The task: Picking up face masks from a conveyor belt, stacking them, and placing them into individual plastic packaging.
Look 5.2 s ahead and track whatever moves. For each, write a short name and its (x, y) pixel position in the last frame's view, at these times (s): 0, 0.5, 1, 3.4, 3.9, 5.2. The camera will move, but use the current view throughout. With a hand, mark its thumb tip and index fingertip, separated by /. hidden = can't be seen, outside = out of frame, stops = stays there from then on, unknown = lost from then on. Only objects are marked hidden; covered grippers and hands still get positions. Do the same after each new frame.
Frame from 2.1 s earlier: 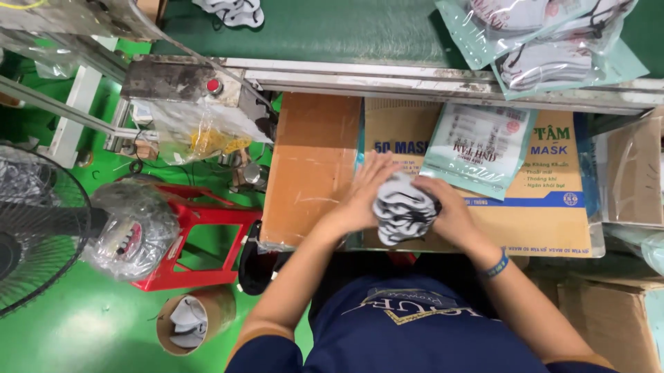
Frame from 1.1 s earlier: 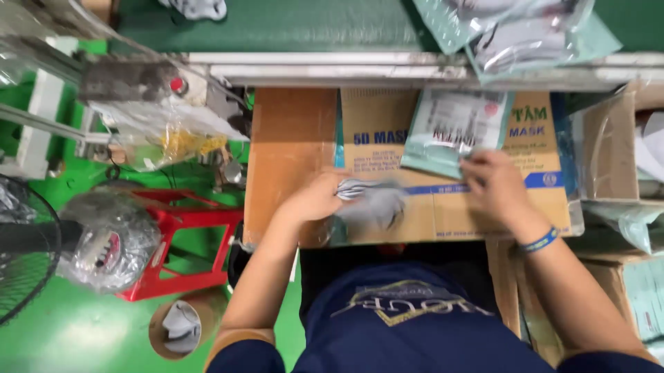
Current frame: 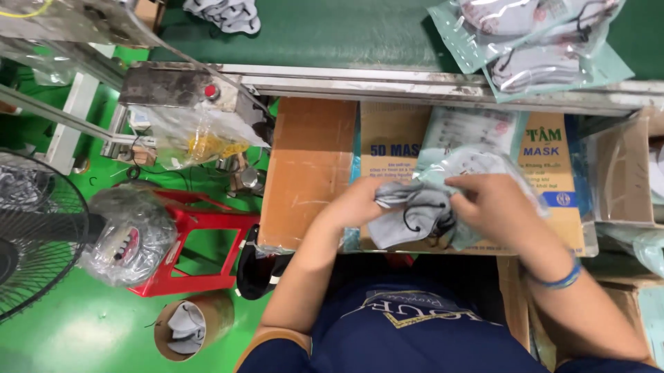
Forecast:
stack of grey face masks: (410, 216) (456, 182) (452, 239) outside stops
stack of grey face masks: (224, 13) (224, 13) (224, 13) outside (398, 159) (402, 201)
mint green plastic pouch: (482, 192) (455, 179) (450, 237) (530, 3) stops
left hand: (401, 210)/(410, 195) (416, 193)/(428, 184) (429, 248)/(426, 227) outside (388, 187)/(369, 153) (383, 208)/(380, 181)
right hand: (454, 199)/(449, 188) (419, 220)/(419, 189) (463, 227)/(462, 217) (481, 177)/(488, 165) (420, 188)/(417, 160) (405, 219)/(409, 194)

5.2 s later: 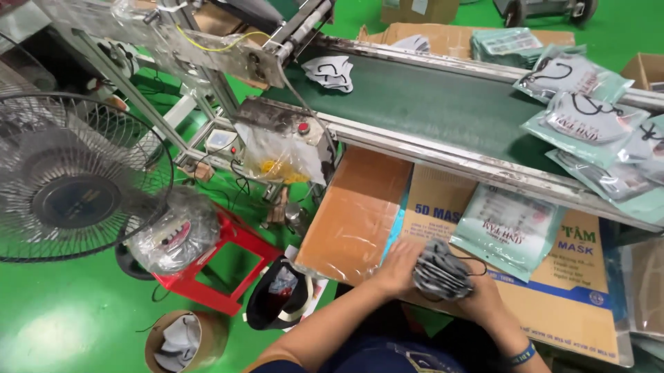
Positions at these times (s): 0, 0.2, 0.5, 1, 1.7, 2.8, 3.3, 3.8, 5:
stack of grey face masks: (442, 271) (465, 266) (395, 296) (464, 321) (466, 311) (472, 306) (467, 335) (465, 338) (467, 285)
mint green plastic pouch: (508, 228) (508, 228) (514, 237) (504, 226) (512, 239) (476, 301) (481, 326) (476, 329) (469, 280)
left hand: (421, 274)/(424, 247) (440, 293)/(437, 235) (401, 275)/(412, 266) (457, 306)/(480, 278) (450, 297)/(468, 283) (472, 321)/(486, 308) (477, 313)/(480, 279) (455, 312)/(459, 309) (455, 268)/(454, 258)
right hand: (443, 290)/(450, 267) (450, 296)/(446, 280) (505, 278)/(502, 260) (498, 265)/(503, 257) (495, 243)/(485, 238) (459, 327)/(464, 280) (496, 320)/(494, 315) (512, 334)/(504, 304) (491, 289)/(487, 256)

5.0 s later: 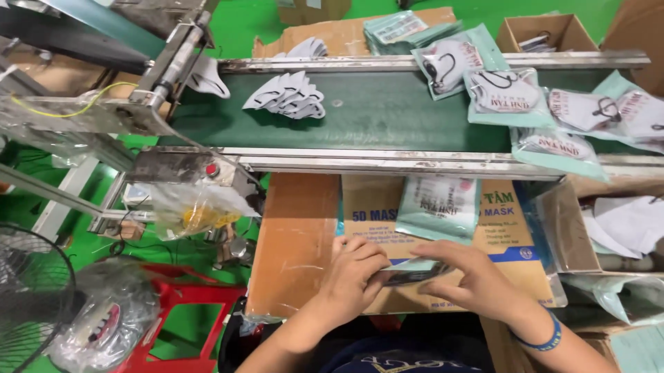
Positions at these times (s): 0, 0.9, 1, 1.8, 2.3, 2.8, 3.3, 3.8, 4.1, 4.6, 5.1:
stack of grey face masks: (413, 276) (504, 119) stops
stack of grey face masks: (286, 96) (286, 96) (284, 89) (395, 230) (389, 249) (384, 275) (393, 273) (369, 251) (379, 263) (388, 269) (412, 306)
mint green plastic pouch: (413, 271) (502, 120) stops
mint green plastic pouch: (439, 208) (439, 208) (439, 208) (439, 208) (439, 208) (439, 208) (439, 208) (439, 208) (439, 208) (439, 208) (426, 220)
left hand: (389, 276)/(386, 267) (312, 125)/(302, 81) (307, 113)/(299, 72) (389, 239)/(372, 192) (378, 272)/(376, 241) (377, 283)/(377, 247) (387, 285)/(383, 242) (362, 274)/(365, 259) (372, 273)/(367, 239) (379, 302)/(371, 249) (394, 309)/(410, 263)

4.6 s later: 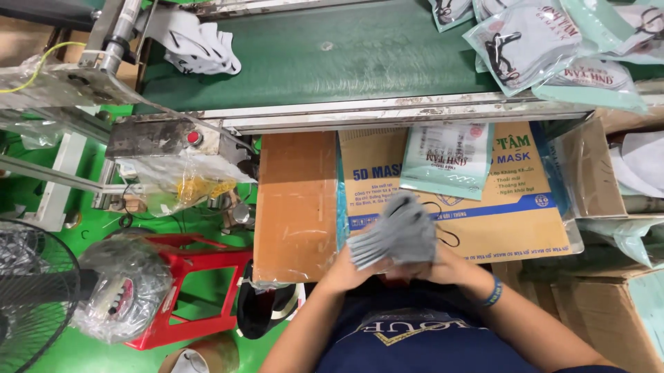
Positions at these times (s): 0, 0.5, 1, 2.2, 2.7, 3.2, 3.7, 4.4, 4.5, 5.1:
stack of grey face masks: (396, 234) (423, 266) (427, 278) (427, 261) (428, 279) (436, 220) (490, 53) stops
stack of grey face masks: (199, 48) (199, 48) (199, 48) (199, 48) (199, 48) (199, 48) (271, 47) (359, 88) (392, 145) (381, 228)
mint green plastic pouch: (447, 159) (435, 174) (431, 174) (433, 251) (432, 267) (438, 215) (489, 58) stops
left hand: (390, 270)/(377, 216) (405, 270)/(420, 223) (413, 273)/(425, 251) (430, 255)/(440, 255) (413, 256)/(412, 235) (404, 190)/(409, 183) (282, 55)/(300, 29) (355, 96)/(315, 57) (395, 159)/(361, 114) (380, 253)/(366, 207)
right hand: (405, 261)/(396, 237) (432, 221)/(426, 201) (422, 204)/(411, 191) (408, 259)/(405, 229) (443, 246)/(440, 238) (523, 197)/(516, 198) (569, 169)/(568, 166) (408, 184)/(425, 143) (391, 195)/(407, 148) (391, 249)/(395, 212)

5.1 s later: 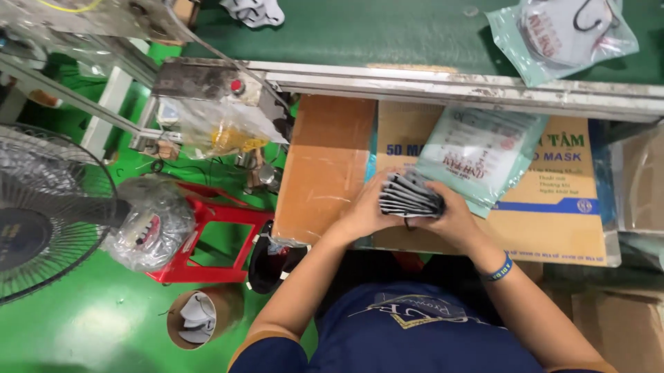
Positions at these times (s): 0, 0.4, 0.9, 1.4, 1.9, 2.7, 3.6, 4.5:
stack of grey face masks: (410, 196) (412, 216) (416, 226) (432, 225) (394, 226) (453, 248) (468, 209) (477, 272)
mint green plastic pouch: (475, 155) (475, 155) (475, 155) (475, 155) (458, 155) (473, 180) (458, 208) (475, 264)
left hand: (403, 222)/(397, 174) (400, 219)/(401, 195) (408, 221)/(407, 199) (418, 221)/(424, 200) (385, 240)/(400, 216) (423, 247)/(440, 234) (431, 216)/(446, 208) (446, 252)/(439, 244)
right hand: (414, 220)/(425, 184) (431, 243)/(427, 200) (439, 234)/(427, 205) (445, 233)/(444, 214) (454, 218)/(449, 206) (459, 188)/(449, 183) (423, 245)/(415, 214) (484, 252)/(481, 244)

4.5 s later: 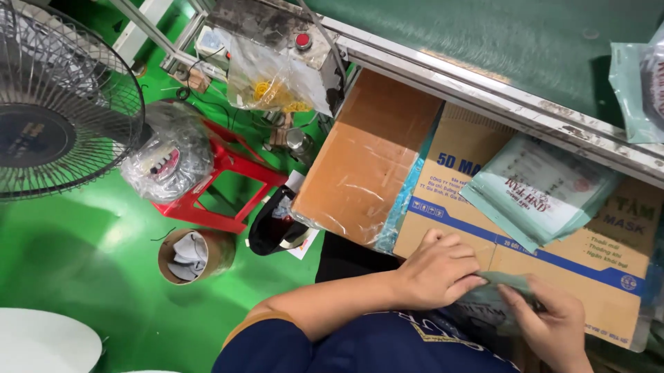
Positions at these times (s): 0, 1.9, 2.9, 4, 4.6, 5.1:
stack of grey face masks: (488, 311) outside stops
stack of grey face masks: hidden outside (489, 229) (489, 271) (496, 266) (527, 215)
mint green plastic pouch: (490, 304) outside stops
mint green plastic pouch: (542, 190) (542, 190) (542, 190) (524, 186) (524, 215) (529, 211)
left hand: (476, 287)/(472, 278) outside (447, 237)/(460, 196) (443, 254)/(456, 239) (454, 253)/(472, 241) (460, 214)/(466, 203)
right hand: (508, 296)/(507, 288) (640, 220)/(640, 217) (450, 250)/(472, 210) (501, 226)/(508, 225) (516, 212)/(502, 207) (465, 234)/(481, 200)

